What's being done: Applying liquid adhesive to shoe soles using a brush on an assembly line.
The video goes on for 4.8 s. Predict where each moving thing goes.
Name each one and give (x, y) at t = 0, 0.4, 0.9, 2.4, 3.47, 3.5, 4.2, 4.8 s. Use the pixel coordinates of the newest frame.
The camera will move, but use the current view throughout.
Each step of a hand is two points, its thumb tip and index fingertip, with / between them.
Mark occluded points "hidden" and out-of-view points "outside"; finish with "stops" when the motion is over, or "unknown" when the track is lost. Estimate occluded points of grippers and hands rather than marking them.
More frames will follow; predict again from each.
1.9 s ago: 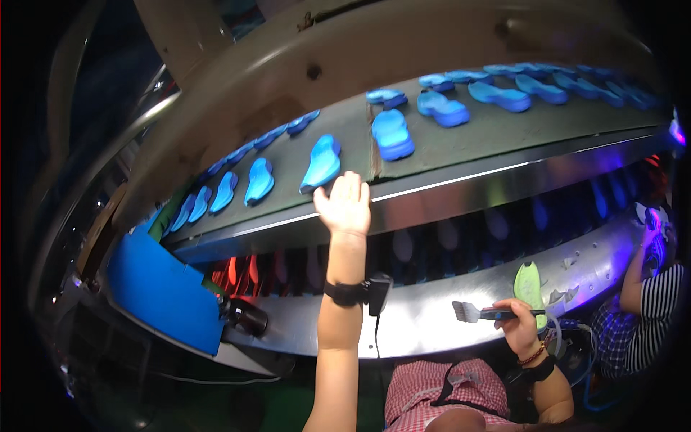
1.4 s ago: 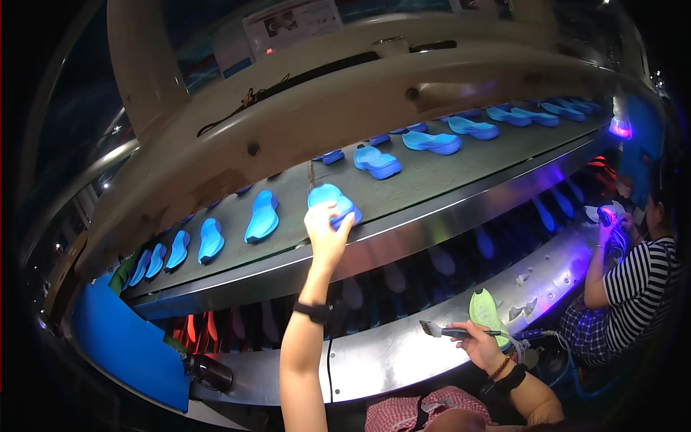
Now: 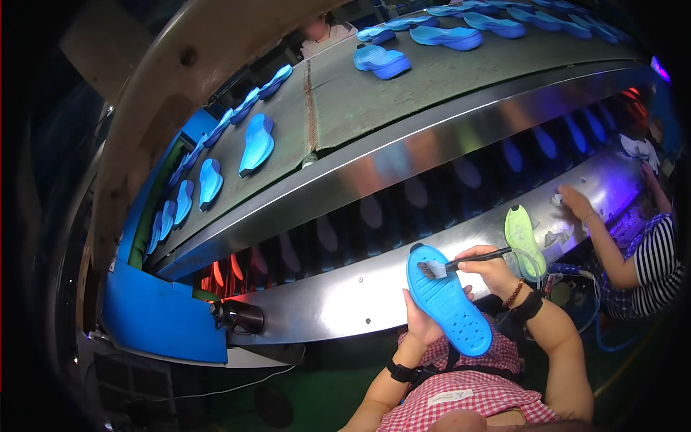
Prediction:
black-handled glue brush: (460, 262) (445, 285) (452, 289) (481, 319) (502, 312) (504, 308) (495, 306) (486, 311)
blue shoe sole: (446, 301) (442, 294) (442, 299) (391, 286) (466, 291) (465, 290) (415, 291) (417, 294)
left hand: (401, 289)/(452, 273) (400, 290)/(433, 269) (394, 290)/(430, 271) (337, 299)/(382, 257) (433, 298)/(453, 294) (433, 299)/(453, 295) (372, 280)/(413, 264) (367, 292)/(407, 263)
right hand: (461, 267)/(457, 259) (443, 293)/(437, 282) (453, 300)/(444, 289) (486, 327)/(474, 317) (502, 318)/(488, 318) (503, 319)/(489, 319) (496, 317)/(488, 305) (479, 319)/(472, 312)

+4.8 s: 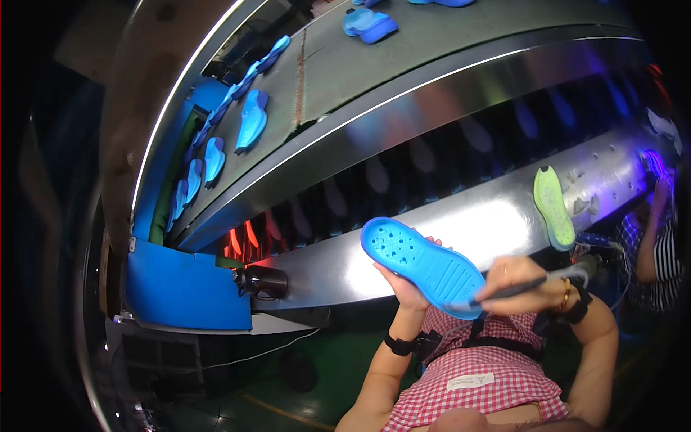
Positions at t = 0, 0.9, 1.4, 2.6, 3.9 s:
black-handled glue brush: (494, 296) (507, 285) (492, 283) (510, 292) (525, 211)
blue shoe sole: (424, 267) (408, 254) (427, 218) (491, 234) (480, 234)
left hand: (372, 263)/(415, 232) (347, 265)/(396, 218) (399, 262)/(439, 228) (449, 243)/(472, 236) (450, 249)/(471, 240)
right hand: (487, 305)/(479, 296) (506, 298)/(497, 288) (490, 293)/(484, 281) (513, 303)/(500, 301) (524, 216)/(517, 207)

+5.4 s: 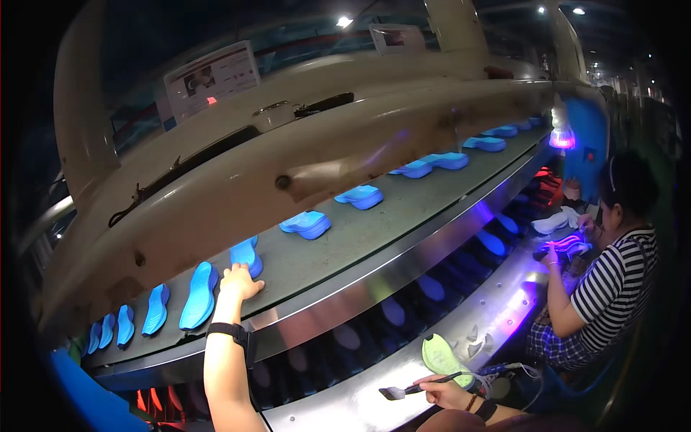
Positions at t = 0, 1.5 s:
black-handled glue brush: (419, 388) (377, 385)
blue shoe sole: (245, 258) (374, 421)
left hand: (262, 286)/(243, 267) (332, 416)/(377, 398)
right hand: (422, 387)/(414, 385) (375, 392)/(370, 385)

